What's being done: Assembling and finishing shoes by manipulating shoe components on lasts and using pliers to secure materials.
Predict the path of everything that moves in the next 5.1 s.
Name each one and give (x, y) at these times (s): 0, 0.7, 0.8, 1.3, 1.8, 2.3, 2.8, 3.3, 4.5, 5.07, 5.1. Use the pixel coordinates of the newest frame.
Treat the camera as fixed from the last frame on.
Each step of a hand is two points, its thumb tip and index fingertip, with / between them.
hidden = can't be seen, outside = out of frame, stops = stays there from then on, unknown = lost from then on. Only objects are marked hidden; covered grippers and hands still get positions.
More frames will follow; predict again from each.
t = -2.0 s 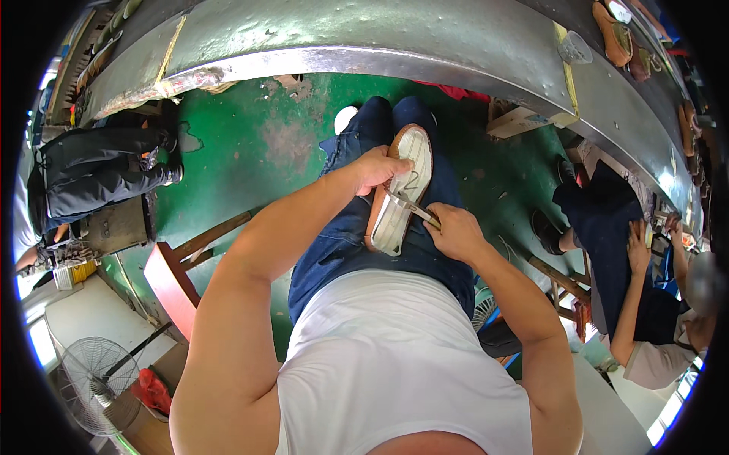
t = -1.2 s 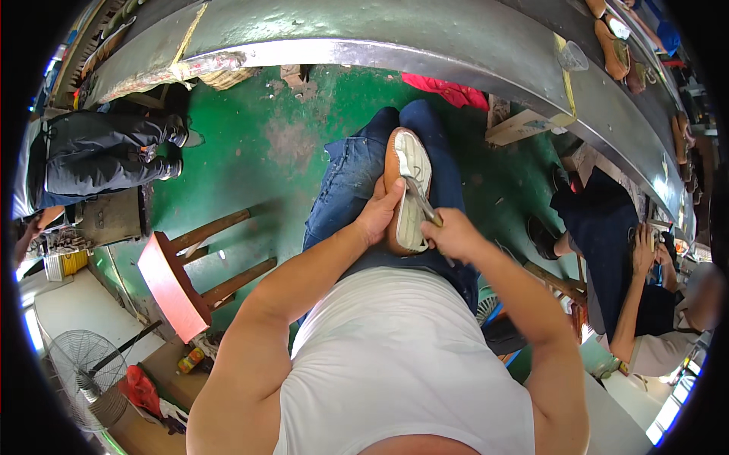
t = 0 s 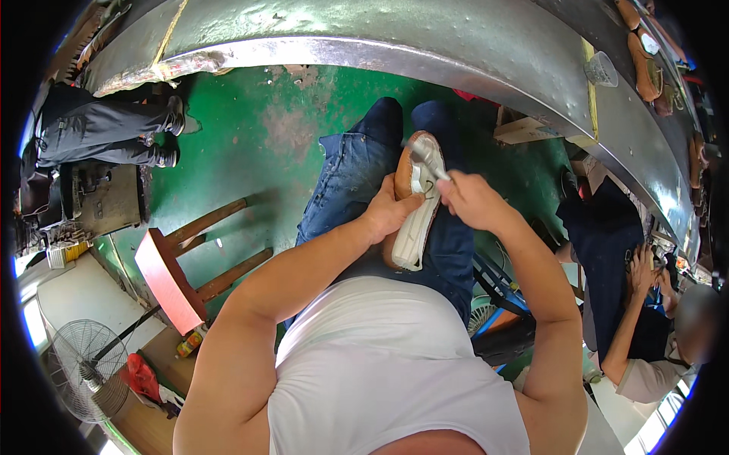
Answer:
metal lasting pliers: (434, 167) (432, 244) (430, 242) (427, 252) (440, 260) (433, 238) (416, 205) (422, 231) (439, 245) (426, 224) (429, 219)
right hand: (439, 183)/(452, 193) (448, 262)/(456, 253) (446, 262)/(455, 252) (426, 278)/(435, 276) (445, 273)/(448, 292) (443, 260)/(456, 261) (424, 244)/(436, 236) (429, 259)/(448, 257) (449, 262)/(461, 264) (434, 244)/(443, 250) (441, 243)/(446, 251)

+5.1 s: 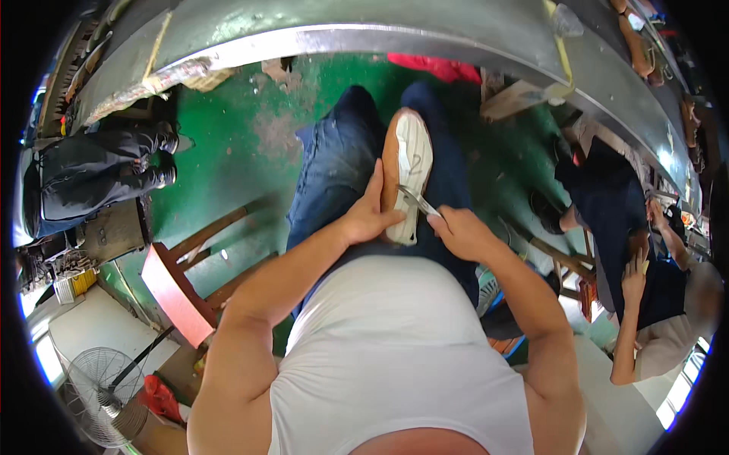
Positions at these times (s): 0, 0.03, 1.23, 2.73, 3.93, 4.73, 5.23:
tan shoe on a last: (407, 174) (407, 177) (421, 76) (408, 41) (401, 182) (579, 40) (604, 4)
metal lasting pliers: (423, 205) (425, 200) (427, 236) stops
left hand: (400, 214)/(376, 159) (398, 213)/(378, 161) (370, 59)/(431, 57) (379, 49)/(416, 52) (382, 154)/(396, 159) (462, 68)/(448, 2) outside
right hand: (431, 217)/(442, 224) (437, 216)/(445, 225) (426, 164)/(462, 95) (399, 136)/(457, 66) (420, 151)/(387, 162) (589, 123)/(548, 72) (594, 21)/(614, 36)

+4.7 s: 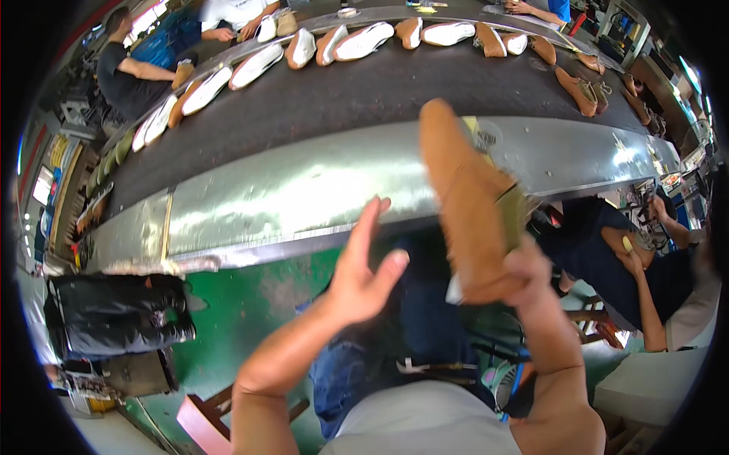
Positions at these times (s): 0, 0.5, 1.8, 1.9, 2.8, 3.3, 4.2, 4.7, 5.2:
tan shoe on a last: (473, 205) (515, 76) (534, 101) stops
metal lasting pliers: (433, 367) (433, 367) (433, 367) (433, 367) (444, 343) (394, 375) (389, 322) (399, 340) (390, 307)
tan shoe on a last: (448, 33) (448, 33) (313, 168) (288, 202) (347, 325) (346, 368) (359, 355) (359, 353) (365, 344)
tan shoe on a last: (409, 32) (409, 32) (277, 145) (242, 176) (231, 211) stops
left hand: (400, 256)/(376, 201) (442, 57)/(439, 41) (280, 186)/(276, 197) (258, 229)/(251, 227) (342, 293)/(320, 253) (344, 345)/(329, 314) (346, 321)/(342, 301) (347, 318)/(341, 299) (356, 342)/(340, 320)
right hand: (505, 258)/(473, 214) (513, 96)/(535, 96) (513, 143)/(523, 131) (477, 241)/(481, 228) (466, 376)/(452, 355) (430, 420)/(411, 407) (397, 342)/(397, 333) (405, 351)/(413, 349) (380, 341)/(395, 321)

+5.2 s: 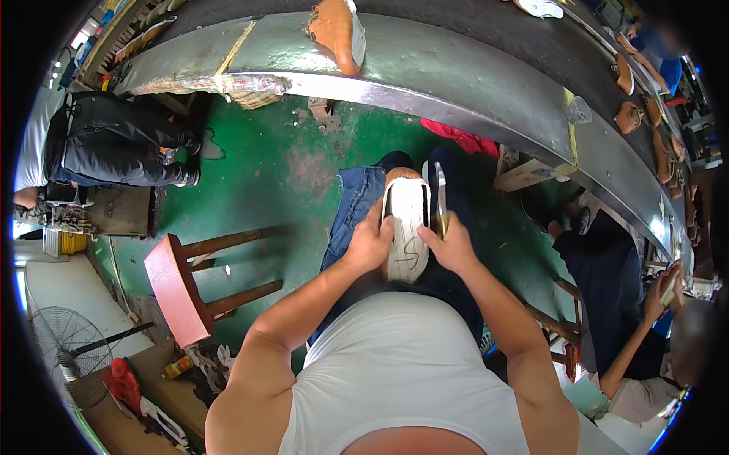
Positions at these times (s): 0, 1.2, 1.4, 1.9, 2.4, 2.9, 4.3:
metal lasting pliers: (441, 202) (445, 258) (432, 261) (451, 224) (475, 210) (450, 237) (457, 224)
tan shoe on a last: (406, 225) (431, 234) (426, 227) (432, 227) (434, 227) (435, 230) (430, 232)
left hand: (392, 223)/(383, 196) (405, 231)/(411, 224) (396, 218)/(403, 218) (417, 232)/(414, 207) (432, 239)/(439, 209) (419, 257)/(409, 215) (415, 205)/(426, 205)
right hand: (420, 230)/(437, 219) (458, 281)/(459, 268) (438, 283)/(441, 269) (462, 247)/(464, 230) (471, 237)/(475, 235) (454, 258)/(461, 258) (462, 248)/(471, 248)

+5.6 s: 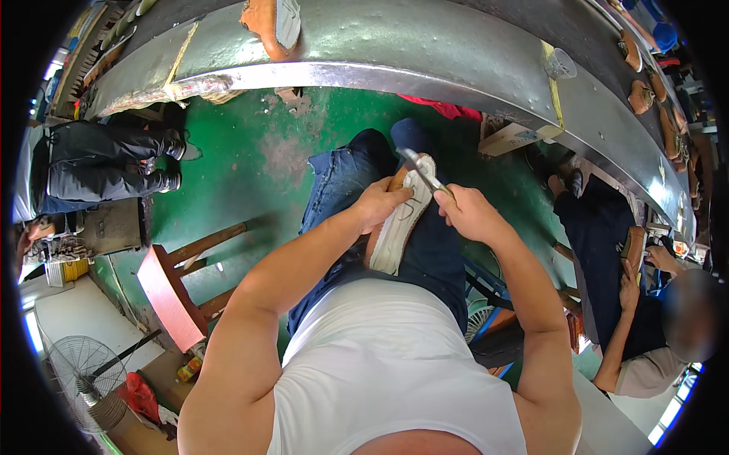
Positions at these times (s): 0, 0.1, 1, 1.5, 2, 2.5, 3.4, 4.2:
metal lasting pliers: (428, 176) (431, 186) (410, 243) (417, 263) (423, 215) (449, 213) (447, 214) (380, 189)
tan shoe on a last: (400, 214) (397, 211) (390, 212) (401, 211) (407, 211) (453, 8) outside outside
tan shoe on a last: (272, 26) (272, 26) (272, 26) (272, 26) (272, 26) (272, 26) (276, 42) (360, 251)
left hand: (412, 190)/(409, 185) (410, 189)/(407, 184) (391, 202)/(401, 185) (404, 213)/(395, 183) (393, 249)/(376, 199) (431, 12)/outside outside (363, 242)/(390, 203)
right hand: (437, 197)/(446, 209) (439, 205)/(448, 214) (418, 258)/(419, 249) (436, 281)/(434, 269) (431, 233)/(437, 233) (448, 230)/(440, 237) (442, 233)/(438, 236) (382, 220)/(400, 198)

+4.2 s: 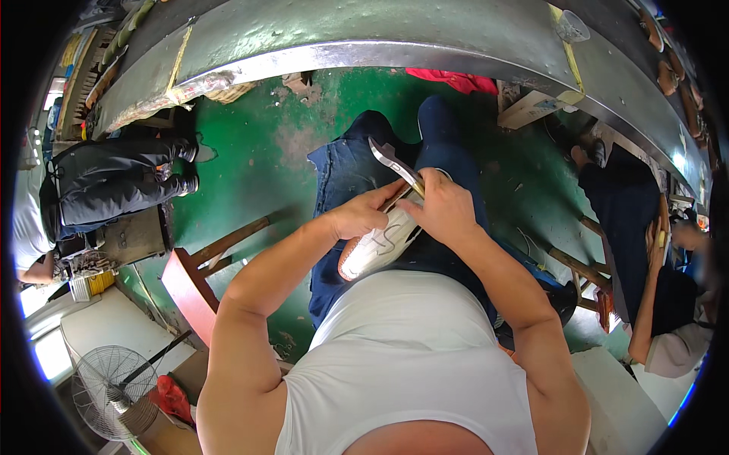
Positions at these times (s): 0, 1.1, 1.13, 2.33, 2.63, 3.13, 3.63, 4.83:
metal lasting pliers: (401, 169) (406, 186) (414, 174) (496, 202) (489, 191) (464, 205) (409, 188) (412, 145)
tan shoe on a last: (385, 235) (390, 224) (390, 224) (399, 224) (399, 226) (380, 184) (375, 197) (386, 187)
left hand: (387, 226)/(413, 183) (395, 222)/(405, 180) (396, 222)/(406, 179) (409, 223)/(409, 173) (435, 195)/(416, 161) (384, 164)/(372, 112) (358, 170)/(352, 131) (361, 168)/(344, 141)
right hand: (405, 201)/(422, 178) (424, 203)/(421, 190) (428, 201)/(426, 187) (522, 205)/(525, 197) (491, 221)/(488, 210) (461, 241)/(458, 224) (413, 219)/(408, 217) (396, 182)/(414, 169)

